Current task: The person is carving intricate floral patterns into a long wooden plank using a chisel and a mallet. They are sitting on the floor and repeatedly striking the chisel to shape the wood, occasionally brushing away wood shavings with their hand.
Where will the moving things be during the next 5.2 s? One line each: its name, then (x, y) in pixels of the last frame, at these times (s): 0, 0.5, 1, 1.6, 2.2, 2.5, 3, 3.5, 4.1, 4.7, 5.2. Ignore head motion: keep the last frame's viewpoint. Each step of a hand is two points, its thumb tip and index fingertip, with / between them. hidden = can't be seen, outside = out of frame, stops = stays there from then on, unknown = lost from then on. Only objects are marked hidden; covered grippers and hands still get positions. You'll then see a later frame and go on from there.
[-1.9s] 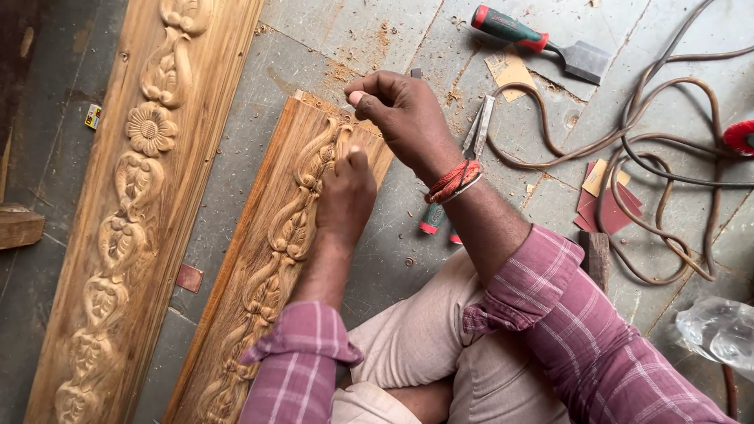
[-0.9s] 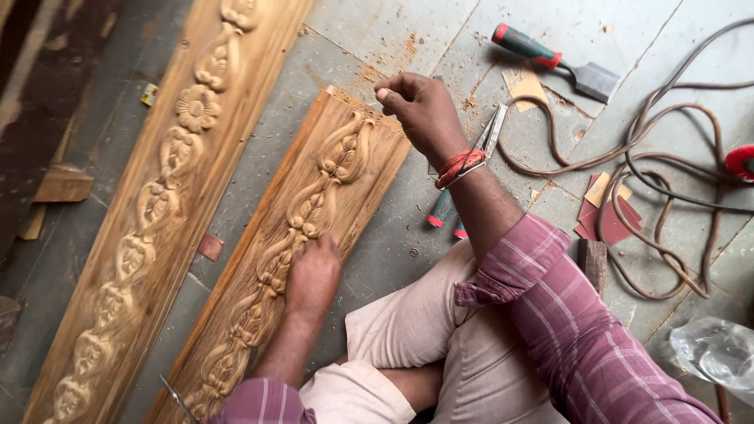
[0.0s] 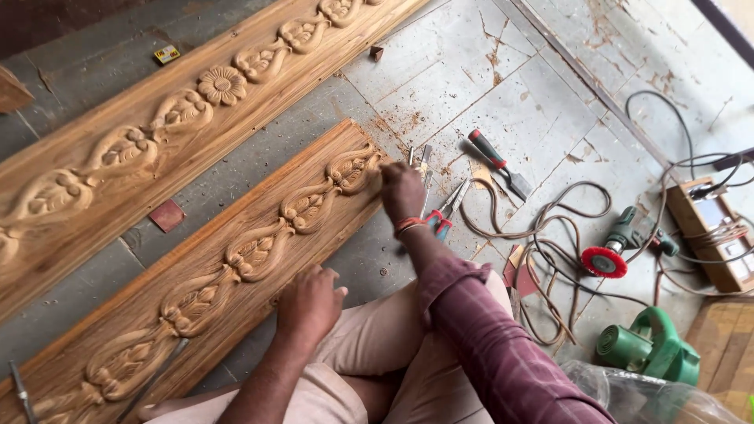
small folded piece of sandpaper: hidden hidden hidden hidden hidden hidden hidden (375, 141) (367, 164) (359, 179) (352, 179)
right hand: (382, 171)/(377, 168) (370, 178)/(365, 175) (377, 160)/(372, 155) (370, 162)/(360, 166) (366, 162)/(357, 168) (371, 157)/(366, 165) (381, 143)/(376, 150) (383, 144)/(376, 149) (374, 167)/(364, 167) (374, 169)/(363, 172) (369, 164)/(361, 168)

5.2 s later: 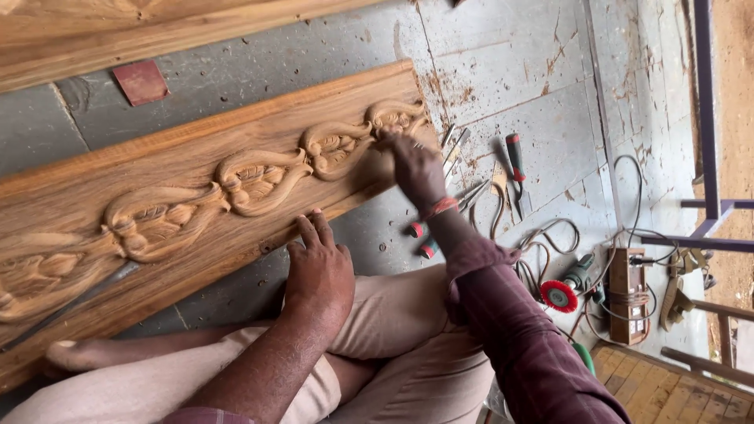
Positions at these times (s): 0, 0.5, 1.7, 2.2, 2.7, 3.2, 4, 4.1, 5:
small folded piece of sandpaper: (378, 144) hidden (403, 121) (404, 120) (408, 120) (411, 99) (419, 101) (416, 96) (429, 104)
right hand: (406, 138)/(394, 137) (396, 124)/(389, 120) (422, 121)/(409, 119) (421, 122)/(411, 125) (428, 115)/(413, 115) (422, 106)/(413, 97) (427, 99)/(416, 89) (429, 104)/(416, 93) (450, 98)/(447, 82)

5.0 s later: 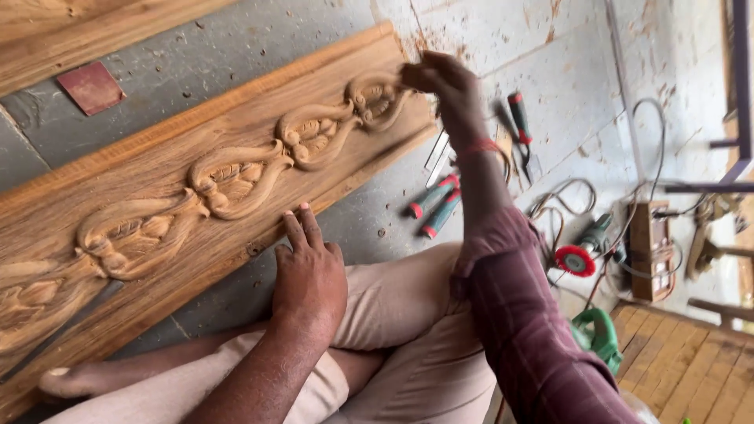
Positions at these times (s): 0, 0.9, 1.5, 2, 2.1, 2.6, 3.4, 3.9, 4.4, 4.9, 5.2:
small folded piece of sandpaper: (406, 77) hidden hidden hidden hidden (338, 111) (346, 105) (324, 102) (325, 94) (337, 115) (345, 129)
right hand: (429, 69)/(425, 50) (351, 120)/(335, 100) (355, 121)/(335, 96) (355, 112)/(336, 91) (370, 98)/(355, 80) (343, 105)/(339, 101) (343, 100)/(343, 87) (338, 102)/(331, 93) (337, 91)/(327, 88) (290, 107)/(276, 101) (305, 106)/(300, 97)

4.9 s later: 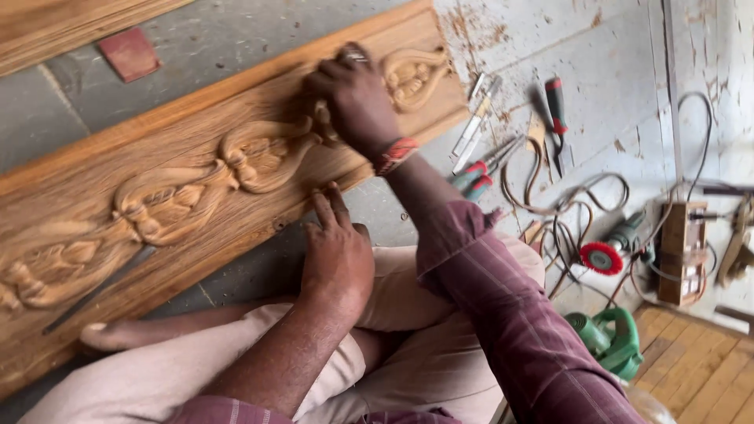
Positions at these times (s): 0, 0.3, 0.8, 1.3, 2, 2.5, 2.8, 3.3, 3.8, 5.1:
small folded piece of sandpaper: (371, 101) (378, 116) (390, 143) (375, 174) (372, 164) (320, 93) (309, 87) (338, 75) (348, 72) hidden
left hand: (356, 244)/(342, 222) (356, 250)/(342, 222) (401, 195)/(370, 152) (374, 181)/(370, 171) (381, 184)/(364, 169) (316, 102)/(303, 98) (311, 83)/(311, 78) (334, 51)/(329, 67) (336, 49)/(332, 69) (281, 91)/(290, 93)
right hand: (324, 89)/(311, 83) (339, 90)/(334, 80) (414, 148)/(400, 143) (397, 180)/(391, 173) (388, 173)/(375, 156) (489, 126)/(482, 110) (497, 121)/(488, 102) (509, 122)/(499, 106) (514, 121)/(505, 105) (513, 134)/(503, 118)

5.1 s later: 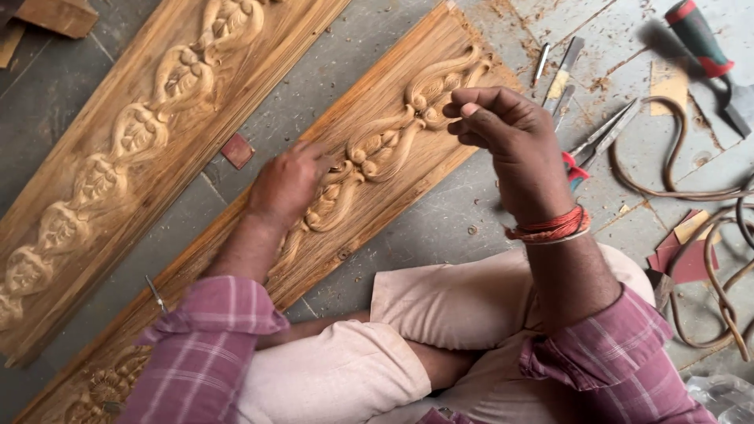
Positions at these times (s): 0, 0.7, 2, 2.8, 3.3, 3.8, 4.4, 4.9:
left hand: (312, 169)/(322, 165) (282, 188)/(288, 186) (286, 182)/(289, 177) (289, 174)/(301, 171) (353, 198)/(346, 199) (358, 180)/(348, 179) (367, 167)/(359, 165) (406, 145)/(402, 145)
right hand: (470, 107)/(457, 95) (477, 108)/(466, 96) (452, 125)/(442, 114) (445, 115)/(435, 103) (473, 103)/(464, 91) (479, 100)/(470, 87) (484, 88)/(477, 73) (463, 92)/(458, 78)

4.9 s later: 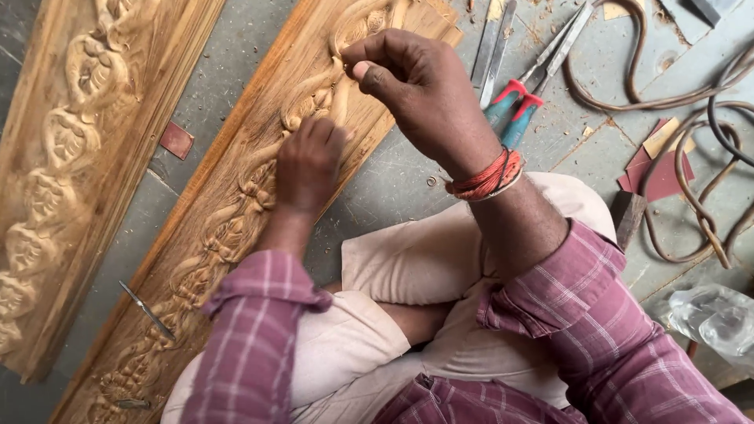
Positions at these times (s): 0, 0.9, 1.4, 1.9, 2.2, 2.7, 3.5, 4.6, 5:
left hand: (339, 137)/(334, 138) (339, 131)/(331, 136) (341, 139)/(334, 135) (338, 137)/(336, 146) (351, 102)/(338, 112) (334, 144)/(322, 152) (366, 82)/(356, 91) (382, 44)/(378, 51) (375, 57)/(373, 68)
right hand: (355, 71)/(349, 57) (377, 63)/(369, 50) (383, 54)/(375, 38) (385, 55)/(376, 42) (382, 53)/(372, 39) (379, 64)/(368, 48) (395, 38)/(381, 24) outside outside

